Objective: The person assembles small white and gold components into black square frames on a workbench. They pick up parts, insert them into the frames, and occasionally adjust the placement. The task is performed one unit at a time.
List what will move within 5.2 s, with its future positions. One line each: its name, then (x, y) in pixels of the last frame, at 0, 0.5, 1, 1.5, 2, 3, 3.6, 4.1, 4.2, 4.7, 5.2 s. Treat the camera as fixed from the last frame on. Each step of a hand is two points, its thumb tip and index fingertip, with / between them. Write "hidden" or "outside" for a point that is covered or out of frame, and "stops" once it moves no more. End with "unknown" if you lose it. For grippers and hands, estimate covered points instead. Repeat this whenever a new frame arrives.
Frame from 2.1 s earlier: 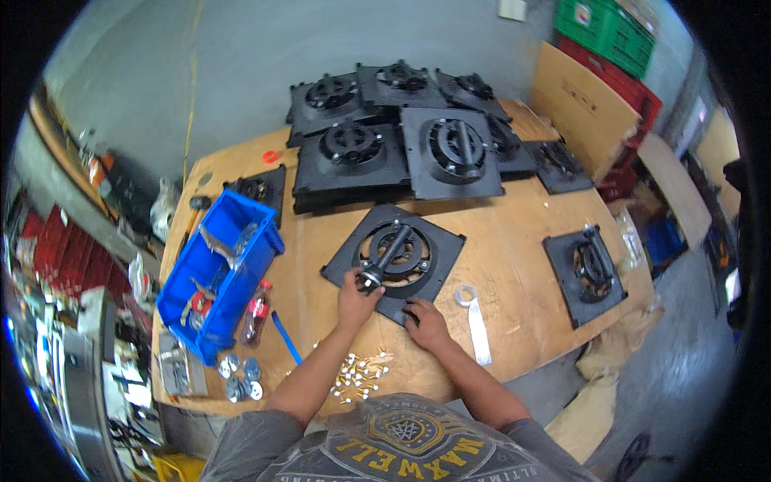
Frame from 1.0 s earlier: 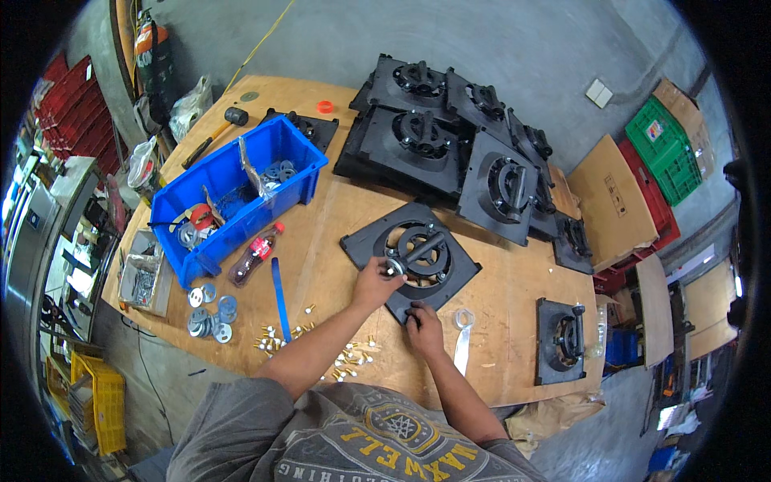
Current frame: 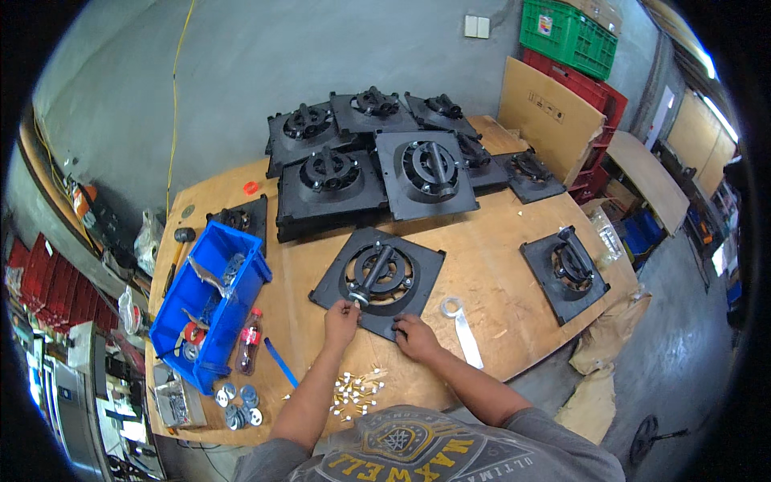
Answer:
black square burner frame: (377, 277) (377, 277) (383, 280) (387, 292) (514, 315) (563, 255) stops
black square burner frame: (425, 174) (425, 174) (425, 174) (425, 174) (425, 174) (425, 174) (425, 174) (432, 171) (428, 173) (433, 173) (448, 250)
round silver metal disc: (359, 298) (359, 298) (359, 295) (395, 304) (563, 340) hidden hidden hidden hidden hidden hidden
white and gold nozzle: (357, 304) (356, 301) (357, 300) (394, 306) (565, 345) hidden hidden hidden hidden hidden hidden
left hand: (358, 303)/(356, 308) (339, 330)/(329, 316) (288, 403)/(284, 392) (269, 424)/(263, 411) (283, 391)/(279, 379) (361, 410)/(349, 405) (372, 388)/(362, 377) (390, 372)/(379, 363) (390, 372)/(379, 364) (383, 369)/(372, 357) (344, 382)/(333, 374)
right hand: (398, 334)/(396, 327) (389, 293)/(395, 280) (369, 266)/(402, 246) (381, 275)/(400, 251) (530, 307)/(526, 264) (570, 256)/(568, 235) (464, 261)/(459, 247) (451, 166)/(461, 156) (440, 169)/(451, 159) (443, 163)/(449, 146) (467, 238)/(470, 229)

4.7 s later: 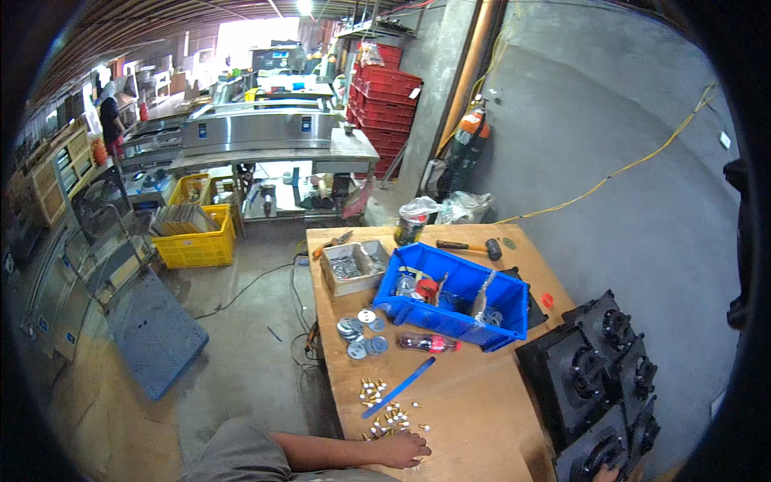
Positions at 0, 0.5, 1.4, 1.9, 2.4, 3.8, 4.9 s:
black square burner frame: (595, 455) outside (498, 461) stops
round silver metal disc: hidden hidden hidden (364, 338) (438, 469) (483, 466) (485, 466)
left hand: (415, 463)/(425, 453) (403, 433)/(409, 422) (360, 335)/(357, 325) (364, 349)/(366, 331) (418, 459)/(435, 443) (474, 468)/(471, 464) (437, 397)/(439, 387)
right hand: (606, 460)/(620, 457) outside (511, 458)/(537, 457) (499, 469)/(521, 463) (434, 472)/(442, 465) (480, 472)/(493, 460) (479, 474)/(494, 463)

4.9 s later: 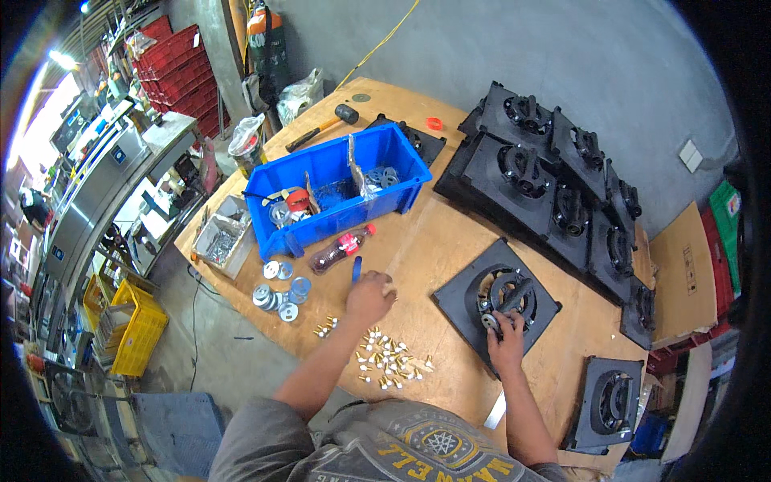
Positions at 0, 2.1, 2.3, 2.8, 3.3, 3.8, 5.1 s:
left hand: (391, 291)/(386, 280) (343, 287)/(337, 285) (340, 289)/(336, 283) (334, 291)/(330, 279) (381, 315)/(383, 303) (471, 330)/(467, 323) (440, 322)/(437, 312)
right hand: (491, 332)/(496, 313) (492, 335)/(497, 318) (491, 336)/(497, 318) (490, 331)/(496, 313) (487, 330)/(493, 312) (486, 329)/(486, 311) (477, 334)/(472, 324)

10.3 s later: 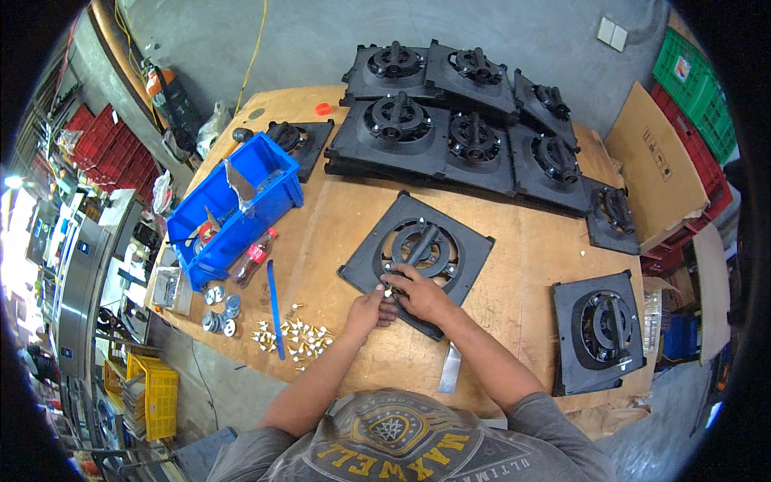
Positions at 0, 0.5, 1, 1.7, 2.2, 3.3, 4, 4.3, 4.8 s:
white and gold nozzle: (388, 292) (390, 291) (391, 288) (399, 285) (409, 284) (407, 284) stops
left hand: (389, 293)/(391, 300) (390, 291)/(392, 298) (390, 288)/(396, 299) (399, 283)/(408, 295) (411, 286)/(412, 292) (404, 283)/(410, 292) (409, 287)/(408, 294) (407, 284)/(405, 289) (406, 289)/(399, 289)
right hand: (397, 297)/(384, 278) (401, 296)/(384, 277) (407, 292)/(383, 274) (416, 288)/(392, 270) (419, 287)/(393, 264) (418, 292)/(390, 267) stops

